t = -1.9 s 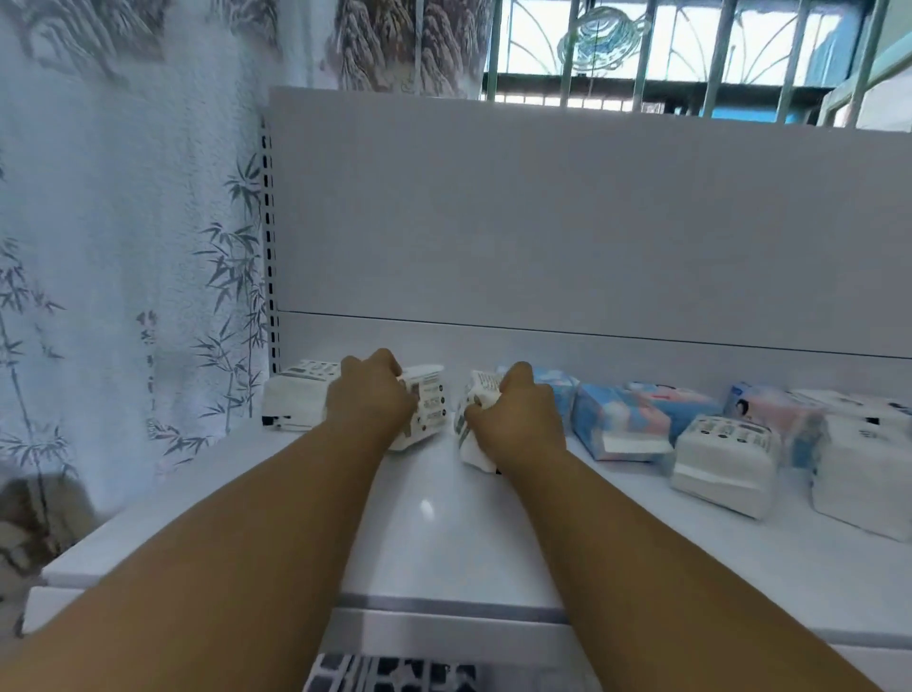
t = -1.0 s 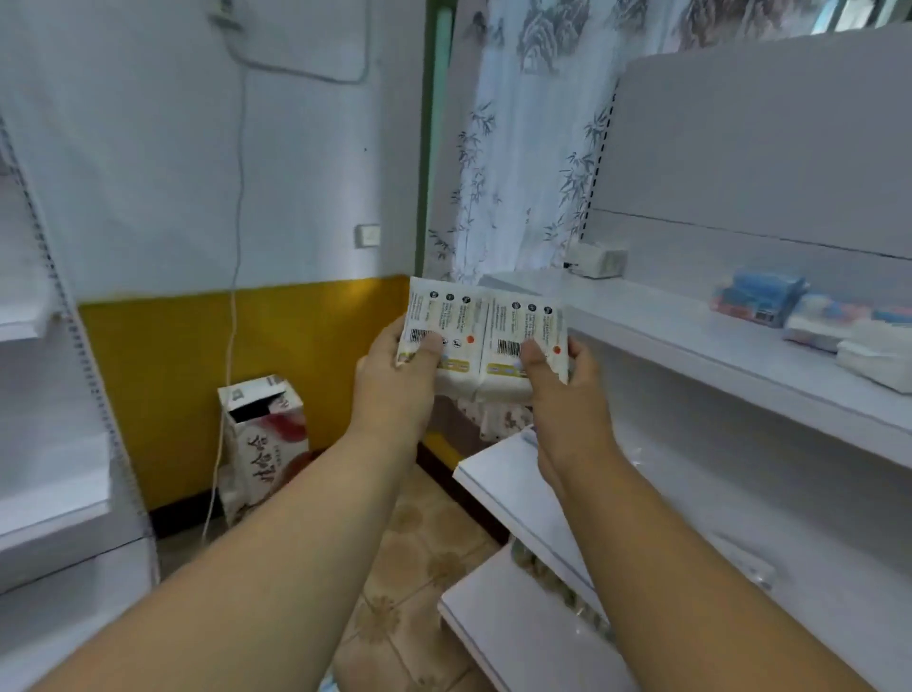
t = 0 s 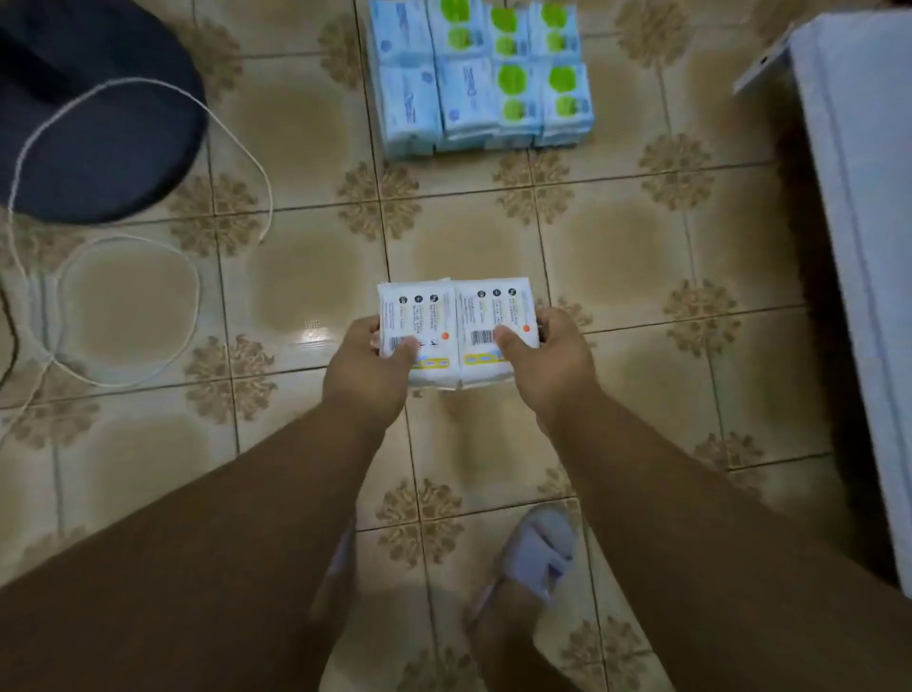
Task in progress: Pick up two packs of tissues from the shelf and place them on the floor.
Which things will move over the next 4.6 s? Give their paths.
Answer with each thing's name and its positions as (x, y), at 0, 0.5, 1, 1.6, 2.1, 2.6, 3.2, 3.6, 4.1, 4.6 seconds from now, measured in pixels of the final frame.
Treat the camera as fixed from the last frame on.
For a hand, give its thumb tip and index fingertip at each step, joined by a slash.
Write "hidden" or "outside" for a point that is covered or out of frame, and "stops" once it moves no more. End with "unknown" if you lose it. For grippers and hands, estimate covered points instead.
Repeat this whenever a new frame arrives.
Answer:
white tissue pack with cat print: (419, 331) (419, 344) hidden hidden hidden hidden hidden hidden hidden (418, 350)
white tissue pack with cat print: (494, 328) (469, 339) hidden hidden hidden hidden hidden hidden hidden (464, 337)
left hand: (409, 338)/(393, 321) (414, 356)/(395, 339) unknown
right hand: (496, 329)/(511, 324) (469, 344)/(478, 336) unknown

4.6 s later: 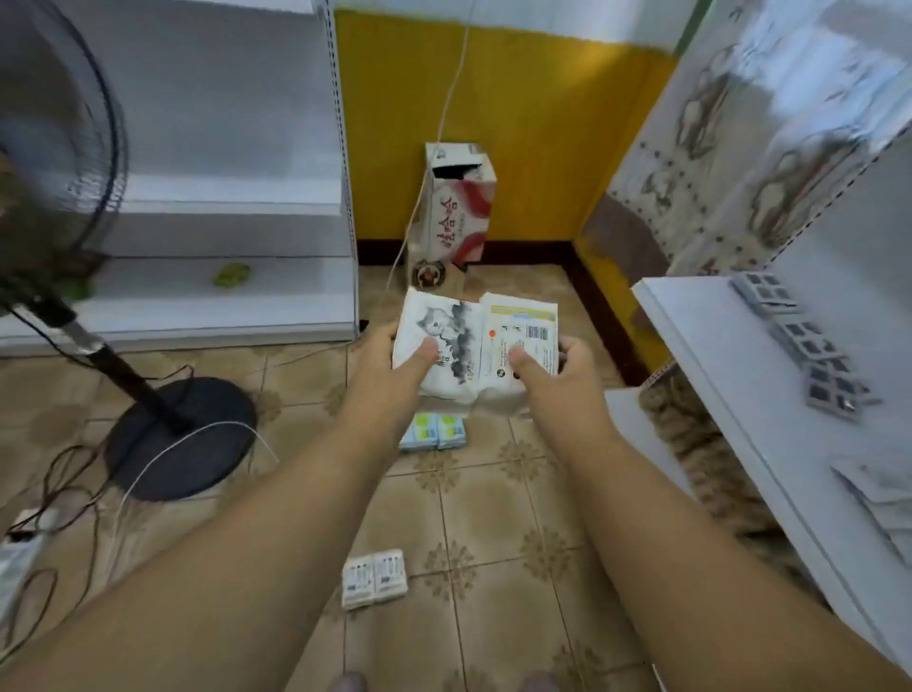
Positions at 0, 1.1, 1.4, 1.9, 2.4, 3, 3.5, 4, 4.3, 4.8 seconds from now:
white tissue pack with cat print: (440, 345) (422, 563) (426, 557) hidden hidden hidden hidden hidden hidden hidden
white tissue pack with cat print: (517, 350) (449, 555) (450, 552) hidden hidden hidden hidden hidden hidden hidden
left hand: (435, 339)/(423, 326) (413, 565)/(405, 555) (427, 570)/(420, 550) (516, 473)/(522, 447) outside unknown
right hand: (516, 344)/(539, 335) (453, 558)/(458, 550) (455, 559)/(460, 546) (548, 469)/(560, 434) outside unknown

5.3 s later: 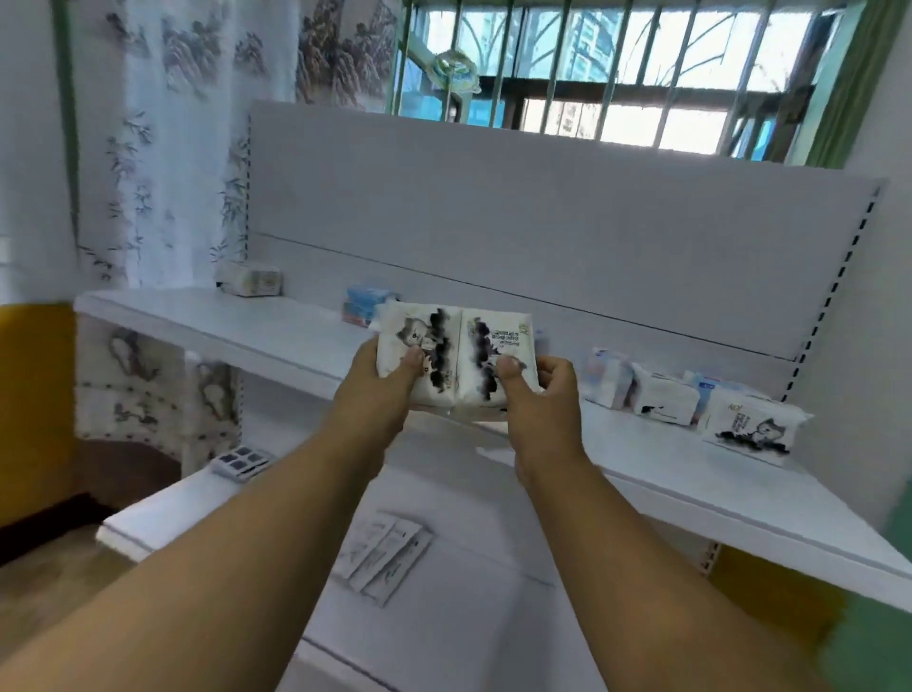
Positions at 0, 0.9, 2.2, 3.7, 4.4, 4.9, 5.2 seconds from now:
white tissue pack with cat print: (419, 354) outside outside stops
white tissue pack with cat print: (496, 364) outside outside stops
white tissue pack with cat print: (664, 395) (664, 395) (664, 395) (664, 395) (683, 397) (694, 367) (705, 397)
white tissue pack with cat print: (754, 425) (754, 425) (754, 425) (754, 425) (733, 415) (776, 403) (770, 427)
left hand: (411, 344)/(400, 340) outside outside (724, 413)/(723, 396) (674, 398)/(675, 378) (659, 369)/(660, 367) (677, 398)/(666, 377)
right hand: (505, 354)/(524, 359) outside outside (755, 431)/(764, 409) (742, 422)/(747, 384) (807, 379)/(822, 400) (807, 406)/(822, 413)

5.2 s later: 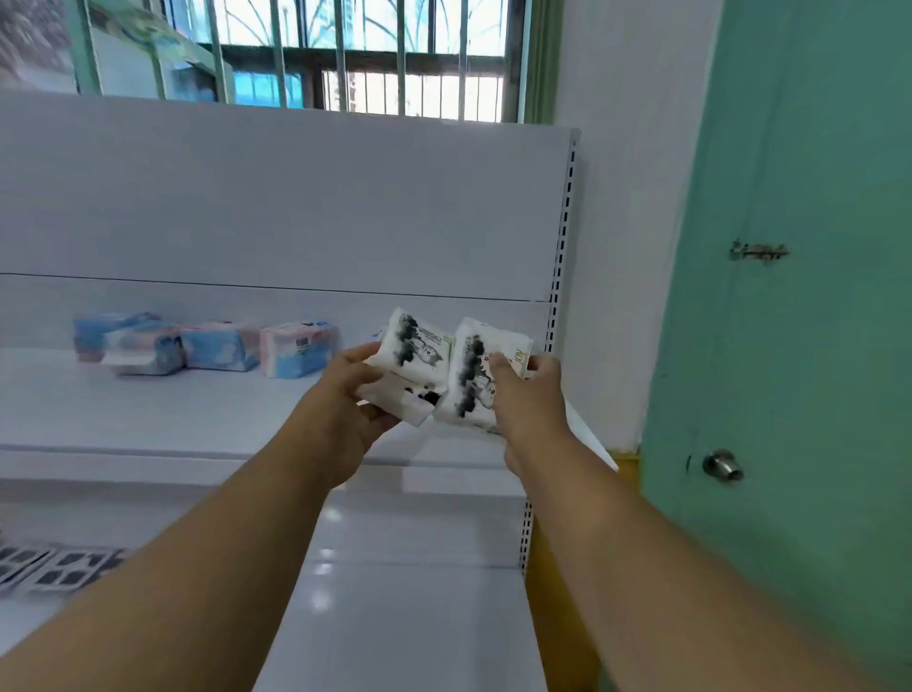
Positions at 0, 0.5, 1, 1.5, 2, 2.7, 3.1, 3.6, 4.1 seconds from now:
white tissue pack with cat print: (409, 365) (14, 612) hidden outside outside outside outside stops
white tissue pack with cat print: (484, 375) (205, 558) hidden outside outside outside stops
left hand: (387, 373)/(387, 351) outside unknown
right hand: (499, 350)/(522, 352) (225, 493)/(255, 486) unknown

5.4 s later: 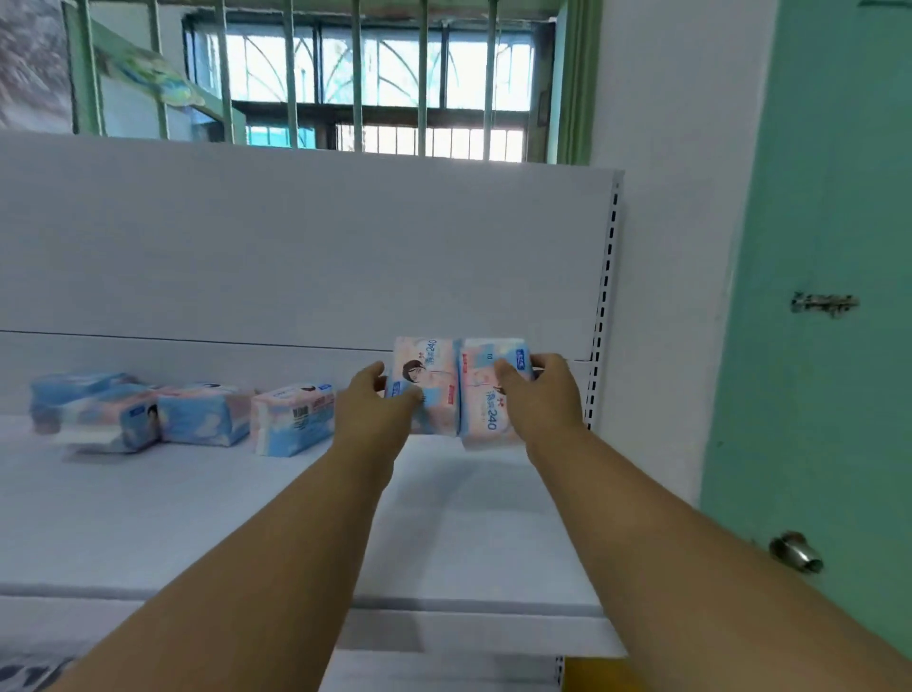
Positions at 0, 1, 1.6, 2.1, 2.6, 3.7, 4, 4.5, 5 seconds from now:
pink and blue tissue pack: (425, 385) outside outside hidden hidden hidden hidden hidden hidden
pink and blue tissue pack: (493, 391) outside outside outside hidden hidden hidden hidden hidden
pink and blue tissue pack: (294, 418) (294, 418) (294, 418) (294, 418) (294, 418) (294, 418) (270, 420) (308, 422) (305, 431)
right hand: (500, 359)/(518, 363) outside outside outside unknown

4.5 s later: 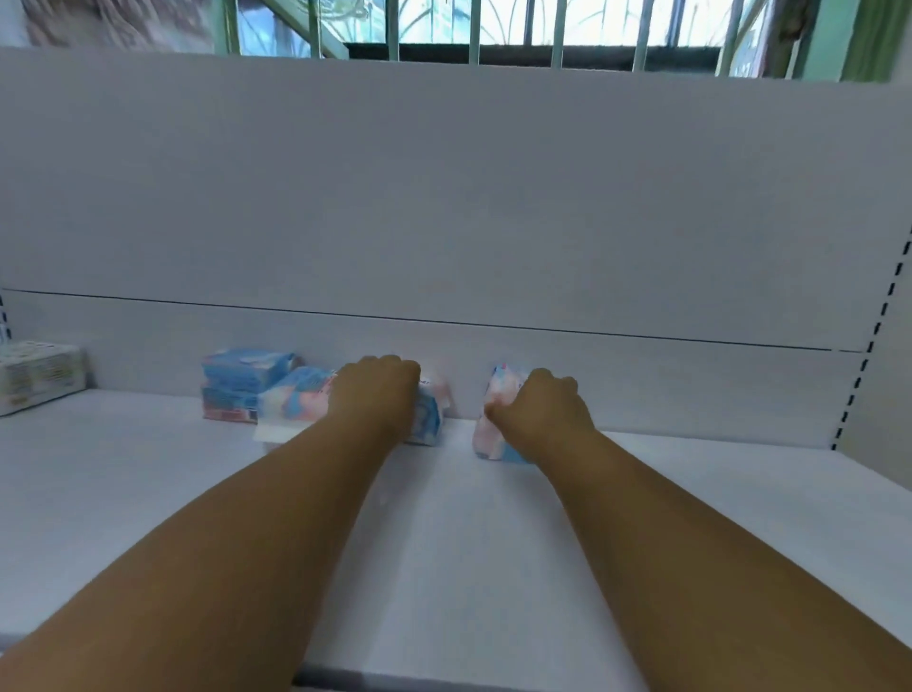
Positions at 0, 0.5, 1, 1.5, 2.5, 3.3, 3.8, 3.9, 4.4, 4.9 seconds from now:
pink and blue tissue pack: (422, 408) (453, 423) outside hidden hidden hidden hidden hidden hidden hidden
pink and blue tissue pack: (502, 417) (570, 450) (888, 690) hidden hidden hidden hidden hidden hidden hidden
left hand: (400, 404)/(406, 384) (427, 414)/(410, 395) (471, 551)/(462, 527) unknown
right hand: (486, 404)/(528, 390) (576, 439)/(600, 411) (762, 572)/(772, 529) unknown

